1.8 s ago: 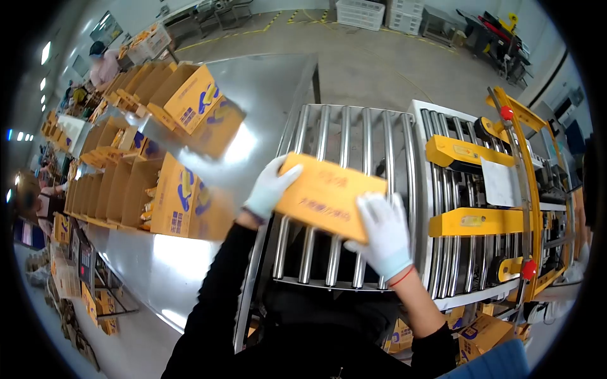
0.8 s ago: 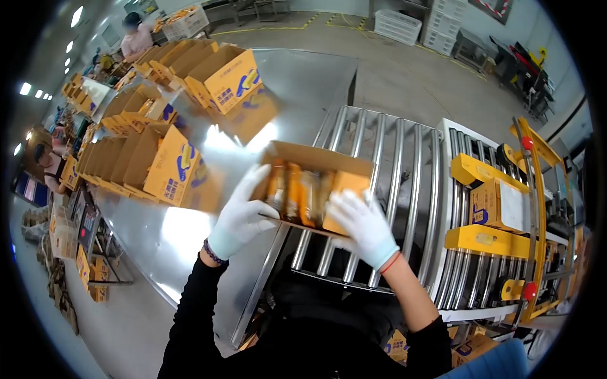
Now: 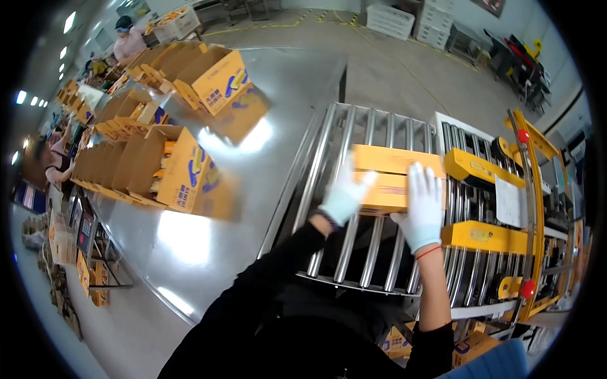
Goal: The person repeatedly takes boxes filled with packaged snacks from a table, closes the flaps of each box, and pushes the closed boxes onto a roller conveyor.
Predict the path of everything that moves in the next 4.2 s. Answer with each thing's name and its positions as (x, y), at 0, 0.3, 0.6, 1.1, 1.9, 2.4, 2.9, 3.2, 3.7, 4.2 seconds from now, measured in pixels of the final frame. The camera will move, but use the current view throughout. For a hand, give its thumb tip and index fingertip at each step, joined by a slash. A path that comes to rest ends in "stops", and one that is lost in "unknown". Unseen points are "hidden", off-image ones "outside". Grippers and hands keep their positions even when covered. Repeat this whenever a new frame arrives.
yellow cardboard snack box: (396, 180) (446, 184) (466, 209) (466, 209) hidden hidden hidden hidden hidden hidden
yellow cardboard snack box: (171, 169) (171, 169) (168, 168) (293, 186) (417, 182) (462, 213) (462, 213) hidden hidden hidden
yellow cardboard snack box: (131, 166) (131, 166) (131, 166) (131, 166) (131, 166) (147, 175) (286, 190) (294, 180) (301, 171) (317, 185)
left hand: (367, 175)/(363, 161) (268, 178)/(262, 162) (186, 187)/(182, 193) (272, 214)/(274, 201) (392, 193)/(385, 174) (147, 180)/(139, 176) (233, 179)/(229, 167) (276, 182)/(268, 147) (278, 213)/(288, 173) (294, 163)/(299, 161)
right hand: (397, 212)/(411, 170) (428, 193)/(450, 165) (416, 201)/(413, 183) (340, 221)/(336, 203) (400, 201)/(419, 157) (436, 195)/(426, 184) (332, 236)/(329, 212) (340, 219)/(336, 209) (330, 234)/(323, 215) (356, 240)/(361, 191)

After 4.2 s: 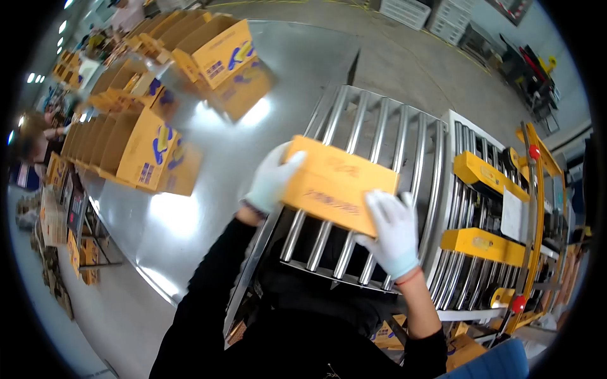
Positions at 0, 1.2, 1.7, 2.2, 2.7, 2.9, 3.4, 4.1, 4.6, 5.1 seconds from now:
yellow cardboard snack box: (338, 186) (498, 222) hidden hidden hidden hidden hidden hidden hidden hidden
yellow cardboard snack box: (140, 150) (331, 179) (345, 186) (469, 200) (500, 234) (500, 234) hidden hidden hidden hidden
yellow cardboard snack box: (104, 144) (104, 144) (104, 144) (104, 144) (145, 172) (268, 224) (350, 207) (470, 186) (492, 199) hidden
yellow cardboard snack box: (218, 53) (218, 53) (218, 53) (218, 53) (218, 53) (218, 53) (218, 53) (218, 53) (228, 52) (351, 186)
left hand: (304, 150)/(308, 147) (272, 180)/(272, 172) (304, 144)/(302, 137) (319, 166)/(310, 140) (171, 146)/(166, 150) (207, 154)/(204, 135) (300, 171)/(291, 150) (315, 90)/(304, 79) (225, 76)/(224, 73) (311, 201)/(313, 181)
right hand: (362, 238)/(374, 189) (338, 228)/(342, 195) (359, 231)/(374, 184) (448, 190)/(461, 164) (363, 220)/(355, 205) (323, 240)/(323, 207) (354, 222)/(379, 167) (452, 207)/(475, 176) (408, 213)/(413, 189) (349, 245)/(347, 218)

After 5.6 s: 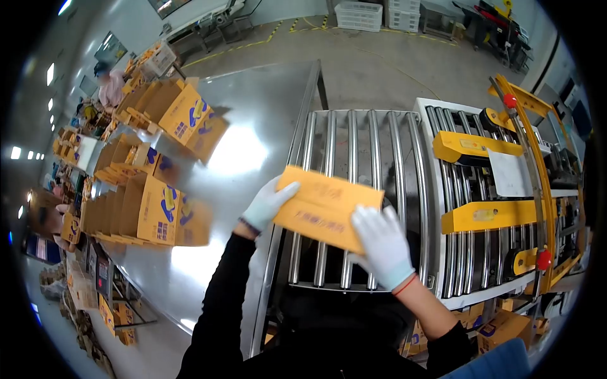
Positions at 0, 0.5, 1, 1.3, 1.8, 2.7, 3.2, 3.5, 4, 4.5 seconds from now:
yellow cardboard snack box: (328, 208) (442, 175) (481, 196) (481, 196) hidden hidden hidden hidden hidden hidden
yellow cardboard snack box: (152, 208) (152, 208) (164, 214) (265, 223) (281, 228) (466, 178) (480, 201) hidden hidden hidden
yellow cardboard snack box: (118, 208) (118, 208) (118, 208) (118, 208) (118, 208) (128, 217) (207, 233) (273, 221) (280, 213) (440, 163)
left hand: (296, 182)/(298, 176) (289, 195)/(282, 178) (192, 227)/(187, 229) (261, 246)/(259, 237) (281, 209)/(261, 190) (137, 212)/(128, 210) (194, 208)/(186, 192) (280, 242)/(280, 214) (265, 199)/(255, 186) (333, 154)/(327, 138)
right hand: (353, 252)/(359, 209) (432, 179)/(441, 149) (347, 226)/(356, 189) (325, 250)/(317, 213) (338, 227)/(337, 184) (452, 188)/(445, 173) (310, 264)/(301, 227) (335, 235)/(328, 211) (326, 245)/(314, 199) (428, 186)/(444, 143)

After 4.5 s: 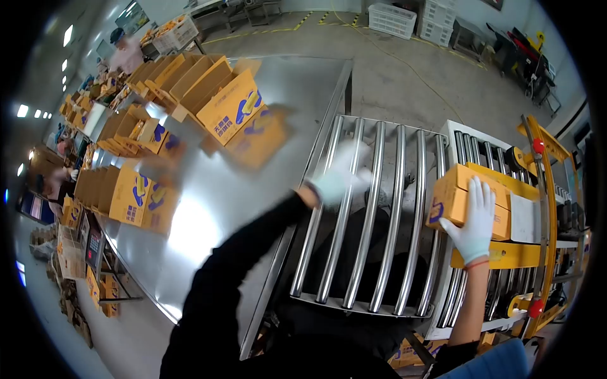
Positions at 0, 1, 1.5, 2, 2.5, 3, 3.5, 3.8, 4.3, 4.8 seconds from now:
yellow cardboard snack box: (224, 104) (301, 213) (302, 215) (302, 213) (298, 212) (301, 213) (301, 212) (300, 211) (307, 220) (307, 221)
left hand: (365, 172)/(360, 152) (320, 237)/(317, 227) (309, 218)/(301, 201) (296, 187)/(294, 175) (295, 181)/(294, 170) (297, 183)/(297, 176) (294, 178)/(293, 171) (293, 177)/(292, 170) unknown
right hand: (449, 219)/(474, 180) (341, 283)/(365, 242) (340, 236)/(366, 202) (320, 221)/(333, 212) stops

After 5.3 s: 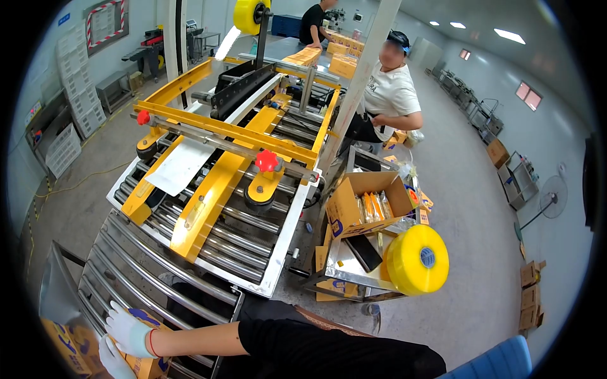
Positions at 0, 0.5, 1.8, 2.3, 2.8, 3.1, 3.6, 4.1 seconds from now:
yellow cardboard snack box: (142, 348) (142, 348) (143, 347) (141, 348) (141, 314) (172, 215) (191, 175) (191, 175)
left hand: (104, 339)/(103, 335) (104, 339)/(102, 335) (105, 338)/(104, 335) (116, 350)/(104, 342) (138, 329)/(105, 311) (149, 241)/(122, 229) unknown
right hand: (117, 343)/(115, 331) (118, 344)/(115, 331) (117, 343)/(115, 331) (118, 344)/(115, 331) (146, 313)/(129, 300) (227, 284)/(211, 286) (228, 352)/(223, 353) (356, 316)/(355, 329)

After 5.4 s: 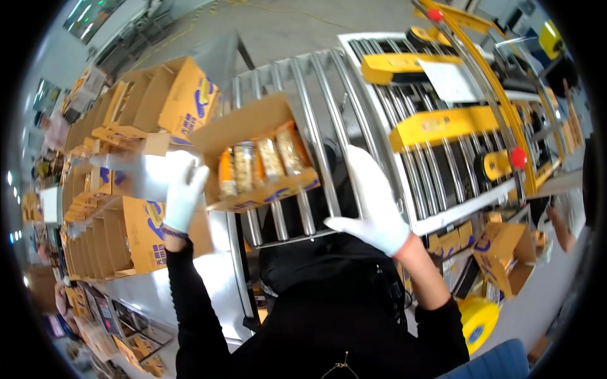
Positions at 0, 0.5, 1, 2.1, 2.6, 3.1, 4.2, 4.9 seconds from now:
yellow cardboard snack box: (256, 156) (227, 146) (253, 141) (428, 77) hidden hidden hidden hidden
yellow cardboard snack box: (178, 99) (178, 99) (178, 99) (276, 133) (255, 140) (366, 91) hidden hidden
yellow cardboard snack box: (136, 237) (136, 237) (136, 237) (136, 237) (136, 237) (136, 237) (228, 182) (352, 104)
left hand: (197, 175)/(187, 163) (206, 185)/(192, 156) (230, 138)/(227, 132) (213, 133)/(221, 130) (220, 119)/(228, 114) (294, 186)/(286, 155) (193, 172)/(186, 162) (283, 177)/(286, 163)
right hand: (333, 218)/(350, 155) (278, 191)/(276, 181) (310, 186)/(293, 138) (292, 175)/(281, 138) (294, 175)/(292, 123) (348, 112)/(347, 95) (242, 198)/(225, 141) (317, 129)/(323, 115)

